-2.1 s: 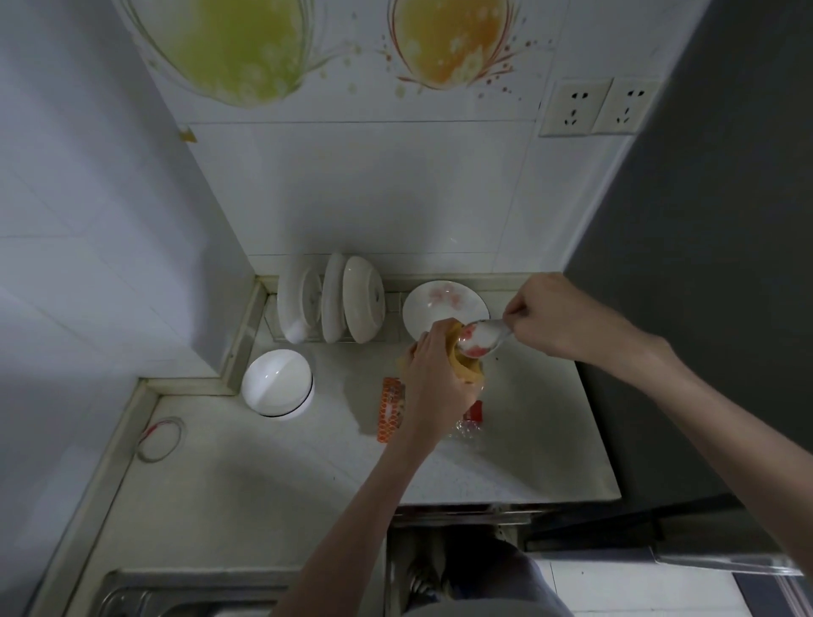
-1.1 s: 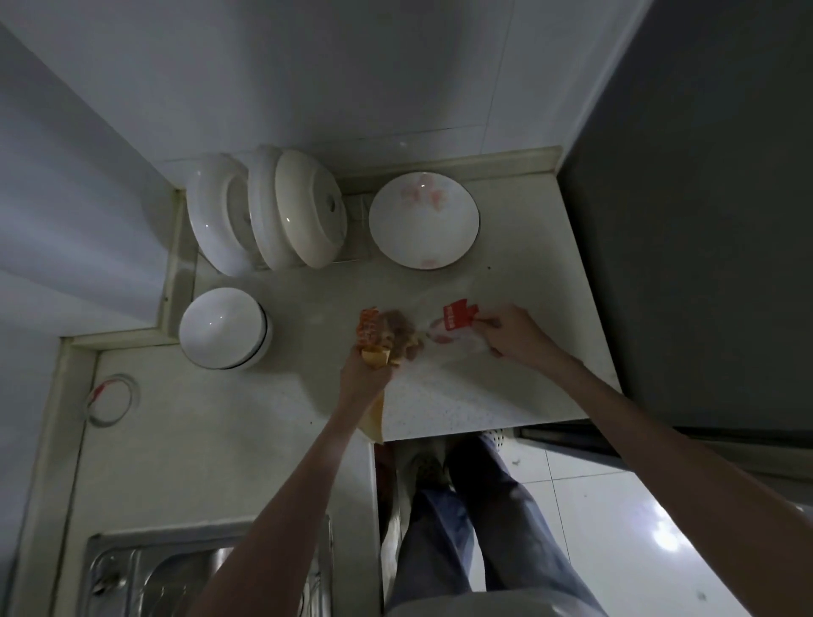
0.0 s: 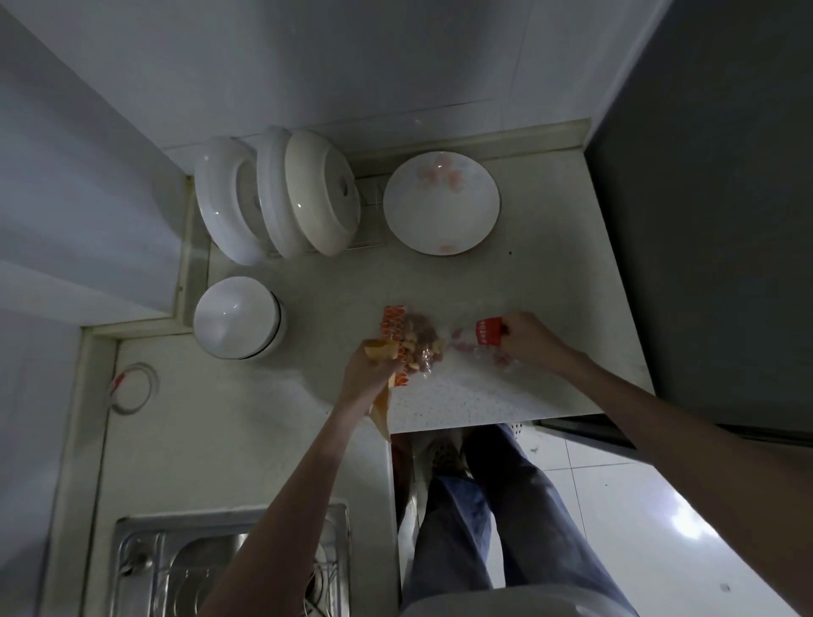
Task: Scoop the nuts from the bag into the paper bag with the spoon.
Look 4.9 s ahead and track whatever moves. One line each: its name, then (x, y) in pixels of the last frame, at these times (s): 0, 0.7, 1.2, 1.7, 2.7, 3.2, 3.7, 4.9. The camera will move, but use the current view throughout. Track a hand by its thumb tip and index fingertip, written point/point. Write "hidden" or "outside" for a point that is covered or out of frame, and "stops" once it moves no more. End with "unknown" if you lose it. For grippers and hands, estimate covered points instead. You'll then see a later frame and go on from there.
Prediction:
white ceramic spoon with red pattern: (473, 338) (436, 341) (453, 341) (488, 339) (525, 300) (491, 260) (490, 233) (487, 344)
brown paper pouch with window: (380, 382) (384, 384) (382, 385) (371, 385) (437, 319) (449, 280) (392, 315) (352, 389)
clear plastic bag of nuts with orange edge: (429, 342) (416, 340) (427, 341) (427, 340) (412, 367) (412, 367) (412, 367) (415, 346)
left hand: (412, 366)/(398, 346) (411, 363)/(398, 351) (402, 361)/(399, 356) (391, 361)/(389, 359) (450, 344)/(441, 298) (462, 299)/(452, 251) (426, 324)/(405, 291) (380, 368)/(355, 345)
right hand: (490, 347)/(496, 352) (460, 344)/(453, 345) (468, 349)/(461, 349) (506, 343)/(504, 352) (555, 297)/(544, 306) (558, 242)/(574, 287) (557, 221)/(538, 246) (504, 337)/(516, 361)

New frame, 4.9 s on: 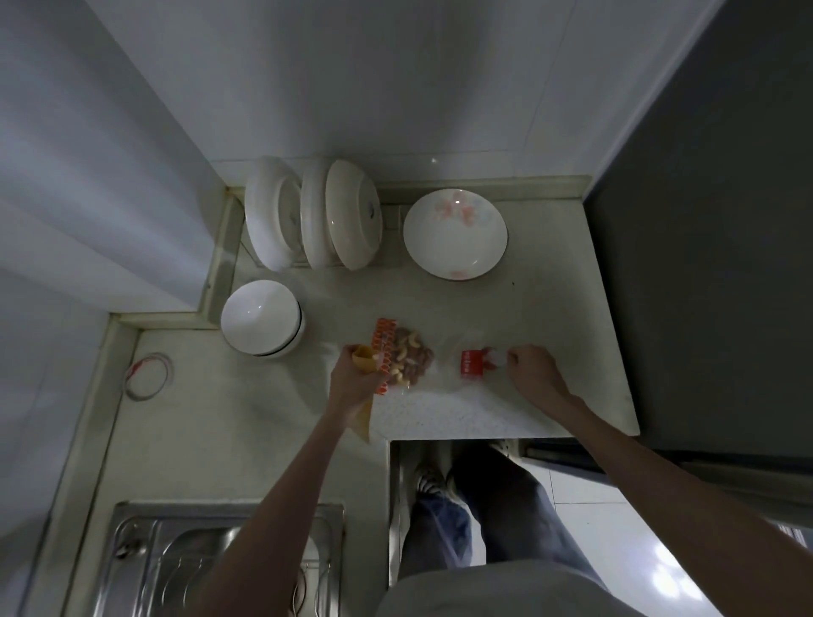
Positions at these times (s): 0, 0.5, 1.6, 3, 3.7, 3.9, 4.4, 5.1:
white ceramic spoon with red pattern: (489, 361) (436, 365) (427, 363) (520, 341) (504, 286) (497, 286) (469, 291) (552, 307)
brown paper pouch with window: (362, 392) (378, 388) (374, 390) (373, 384) (457, 308) (462, 308) (427, 328) (445, 373)
clear plastic bag of nuts with orange edge: (424, 357) (417, 356) (409, 353) (414, 350) (406, 352) stops
left hand: (390, 375)/(369, 352) (405, 374)/(389, 357) (398, 379)/(396, 365) (397, 373)/(394, 361) (468, 318)/(453, 277) (475, 315)/(458, 276) (455, 339)/(429, 287) (458, 338)/(458, 303)
right hand: (505, 356)/(515, 379) (465, 364)/(456, 370) (439, 350)/(438, 361) (534, 350)/(529, 350) (539, 273)/(528, 292) (544, 276)/(541, 317) (526, 283)/(535, 334) (555, 346)/(534, 340)

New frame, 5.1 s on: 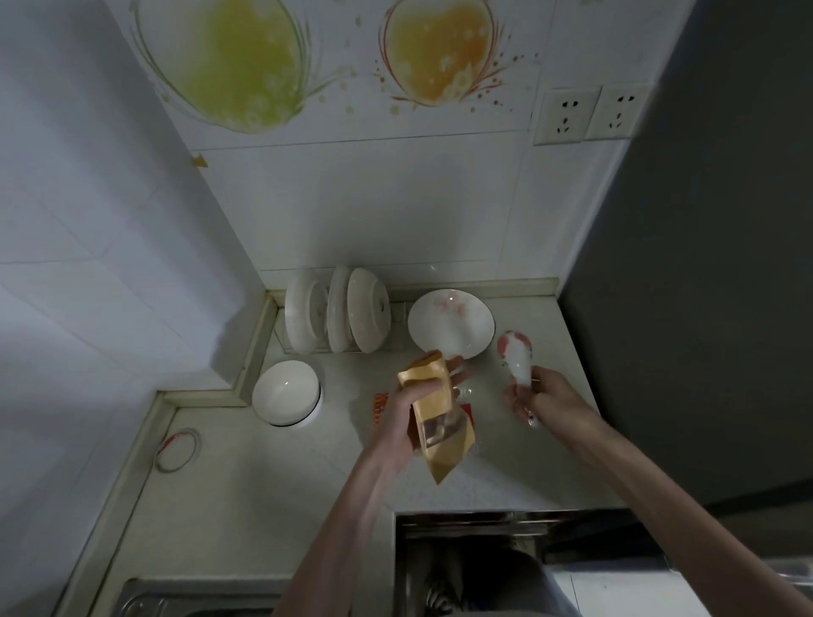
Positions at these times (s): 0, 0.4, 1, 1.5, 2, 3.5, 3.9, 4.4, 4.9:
white ceramic spoon with red pattern: (518, 364) (514, 382) (549, 409) (557, 377) (554, 393) (438, 594) outside outside outside
brown paper pouch with window: (438, 415) (479, 425) (518, 444) (532, 407) (530, 423) (532, 425) (532, 425) hidden hidden
left hand: (446, 384)/(447, 364) (482, 394)/(485, 384) (497, 427)/(497, 430) (511, 394)/(512, 395) (502, 412)/(506, 410) outside outside unknown
right hand: (525, 395)/(507, 390) (495, 401)/(491, 404) (529, 427)/(533, 424) (548, 395)/(551, 396) (555, 407)/(555, 413) (455, 592)/(469, 598) outside outside outside

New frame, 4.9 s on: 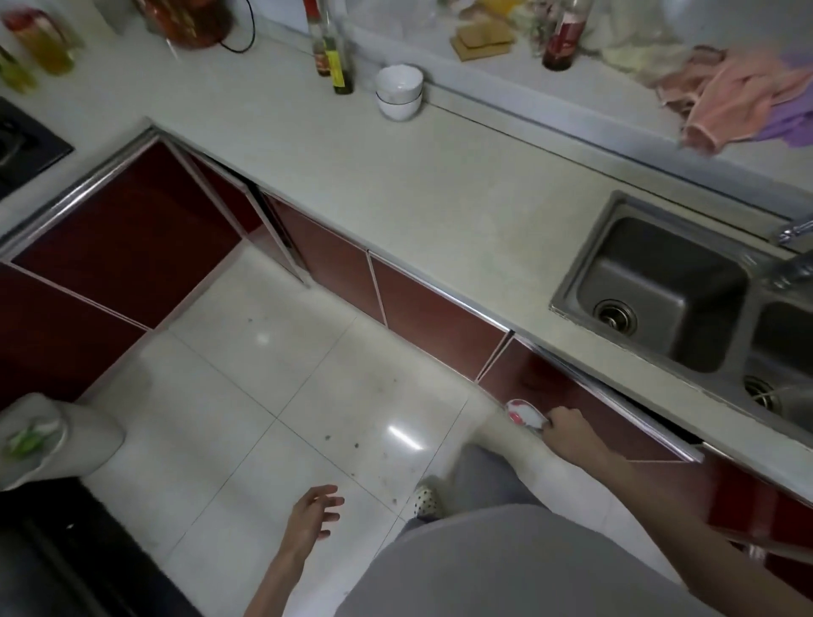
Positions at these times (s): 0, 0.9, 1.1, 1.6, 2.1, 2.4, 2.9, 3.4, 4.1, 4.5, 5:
white ceramic spoon with red pattern: (528, 415) (489, 269) (481, 240) (461, 165) (474, 115) (485, 118) (499, 96) (528, 56) (544, 98) (546, 142) (698, 356)
brown paper pouch: (484, 34) (484, 34) (484, 34) (484, 34) (490, 30) (492, 32) (472, 8) (512, 18) (498, 109) (510, 139) (628, 293)
left hand: (325, 503)/(338, 493) (328, 257)/(336, 257) (353, 203)/(361, 202) (412, 89)/(421, 92) (477, 39)/(481, 23) (479, 50)/(477, 33) (466, 1)/outside (478, 12)/(494, 2) (499, 72)/(511, 59) (528, 109)/(556, 79) (632, 279)/(663, 267)
right hand: (551, 426)/(554, 436) (498, 281)/(500, 286) (484, 247)/(487, 261) (461, 177)/(453, 183) (474, 125)/(464, 124) (486, 124)/(478, 129) (499, 109)/(489, 104) (523, 72)/(515, 62) (528, 104)/(511, 112) (532, 148)/(501, 151) (670, 329)/(616, 337)

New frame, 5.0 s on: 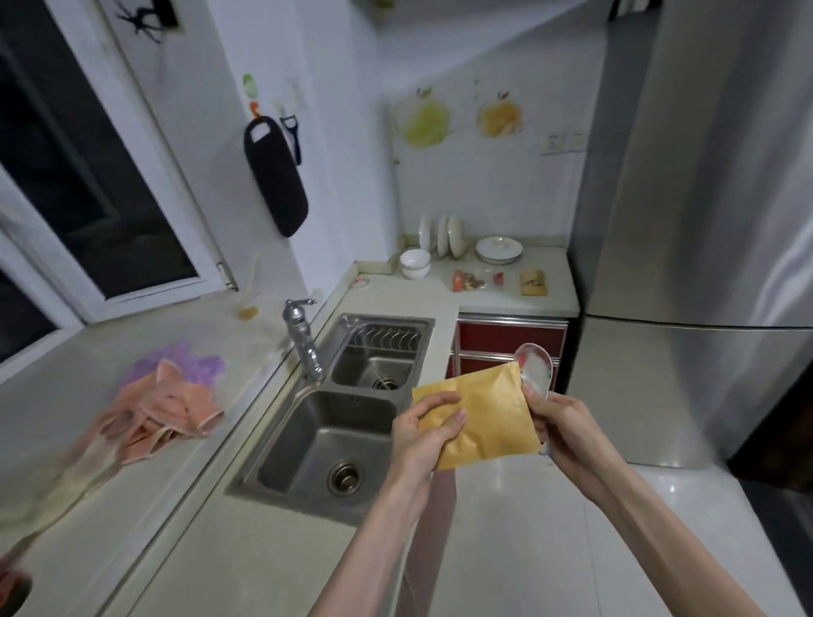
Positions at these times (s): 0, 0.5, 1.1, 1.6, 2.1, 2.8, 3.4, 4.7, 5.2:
white ceramic spoon with red pattern: (535, 373) (638, 327) (623, 284) (529, 257) (509, 249) (517, 234) (509, 235) (495, 247) (504, 266)
brown paper pouch: (479, 416) (585, 360) (581, 308) (516, 279) (518, 273) (524, 245) (505, 243) (488, 252) (466, 268)
left hand: (471, 414)/(463, 398) (568, 356)/(566, 340) (574, 303)/(573, 290) (516, 271)/(504, 272) (509, 256)/(509, 268) (518, 239)/(517, 242) (502, 244)/(499, 246) (499, 256)/(490, 235) (472, 271)/(471, 262)
right hand: (518, 386)/(530, 410) (619, 339)/(630, 357) (614, 296)/(622, 303) (527, 269)/(522, 269) (508, 252)/(509, 262) (513, 240)/(520, 241) (509, 241)/(513, 241) (490, 252)/(492, 253) (507, 269)/(508, 268)

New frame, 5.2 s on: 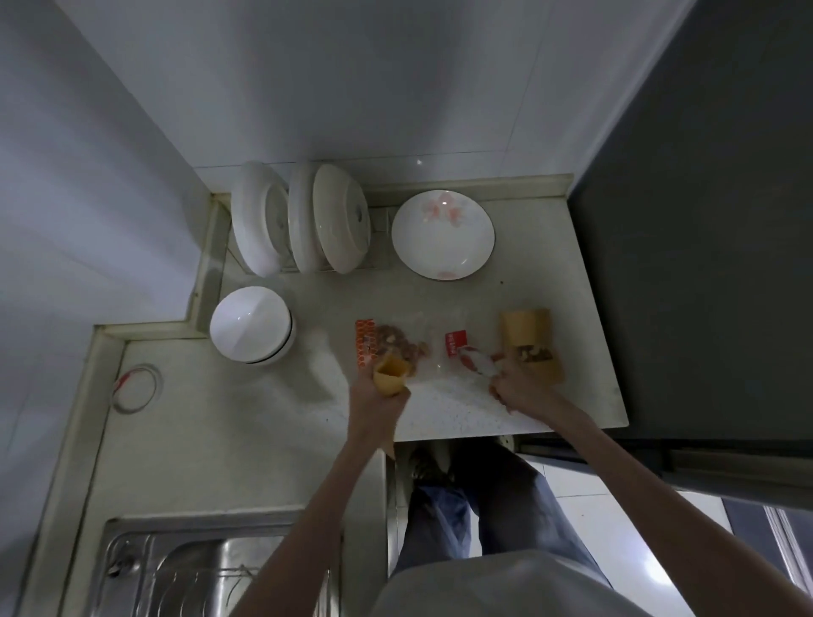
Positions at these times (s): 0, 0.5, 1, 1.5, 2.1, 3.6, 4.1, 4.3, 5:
white ceramic spoon with red pattern: (480, 363) (486, 339) (438, 333) (443, 341) (411, 352) (452, 337) (469, 335) (476, 335) (494, 332)
brown paper pouch: (390, 385) (355, 381) (362, 370) (361, 373) (362, 374) (360, 371) (362, 371) (362, 370) (363, 365)
left hand: (407, 392)/(399, 363) (371, 364)/(368, 355) (380, 357)/(383, 350) (383, 369)/(380, 352) (376, 375)/(377, 359) (369, 358)/(369, 345) (367, 356)/(372, 345) (369, 355)/(370, 345) (373, 352)/(377, 349)
right hand: (490, 380)/(490, 364) (483, 336)/(498, 349) (455, 327)/(443, 330) (458, 353)/(454, 339) (433, 349)/(430, 353) (463, 339)/(456, 338) (480, 336)/(474, 336) (487, 335)/(481, 340) (506, 331)/(503, 339)

